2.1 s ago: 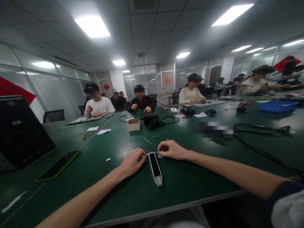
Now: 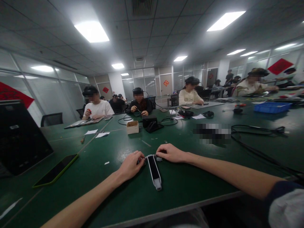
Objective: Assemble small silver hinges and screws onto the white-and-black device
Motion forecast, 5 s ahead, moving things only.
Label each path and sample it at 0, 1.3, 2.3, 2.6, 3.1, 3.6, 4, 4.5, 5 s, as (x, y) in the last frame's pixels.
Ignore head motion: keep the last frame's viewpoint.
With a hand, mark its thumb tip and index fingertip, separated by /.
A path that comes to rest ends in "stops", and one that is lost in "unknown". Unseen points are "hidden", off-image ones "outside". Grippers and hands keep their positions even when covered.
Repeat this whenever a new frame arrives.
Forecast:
right hand: (157, 155)/(157, 156) (157, 149)/(158, 156) (166, 144)/(163, 142) (166, 146)/(165, 147) (169, 142)/(165, 141) (168, 142)/(166, 142) (168, 141)/(168, 142) (150, 159)/(150, 160) (151, 158)/(152, 158)

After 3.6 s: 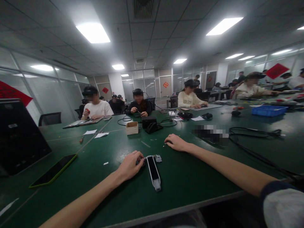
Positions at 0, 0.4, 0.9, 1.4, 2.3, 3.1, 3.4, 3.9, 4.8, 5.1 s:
left hand: (144, 159)/(144, 160) (143, 160)/(143, 161) (148, 163)/(149, 161) (145, 161)/(146, 158) (144, 163)/(143, 162) (145, 161)/(145, 158) (144, 160)/(145, 157) (142, 159)/(144, 155) (148, 161)/(150, 159) (144, 158)/(146, 157)
right hand: (167, 143)/(165, 143) (167, 143)/(168, 144) (149, 160)/(150, 161) (151, 159)/(151, 159) (157, 158)/(157, 158) (157, 156)/(157, 156) (166, 146)/(164, 144) (167, 146)/(166, 146) (151, 158)/(150, 156) (153, 155)/(152, 154)

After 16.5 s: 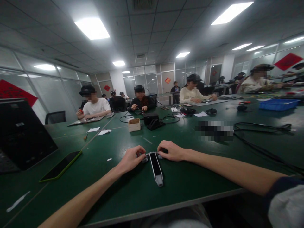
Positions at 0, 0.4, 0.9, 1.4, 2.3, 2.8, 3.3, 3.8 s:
white-and-black device: (156, 167) (156, 167) (156, 167) (156, 167) (156, 167) (156, 167) (154, 169) (174, 140)
right hand: (159, 154)/(159, 154) (159, 154)/(159, 154) (159, 154)/(159, 154) (159, 154)/(159, 154) (158, 152)/(159, 154) (157, 152)/(159, 154) (146, 167)/(149, 155) (170, 139)/(171, 133)

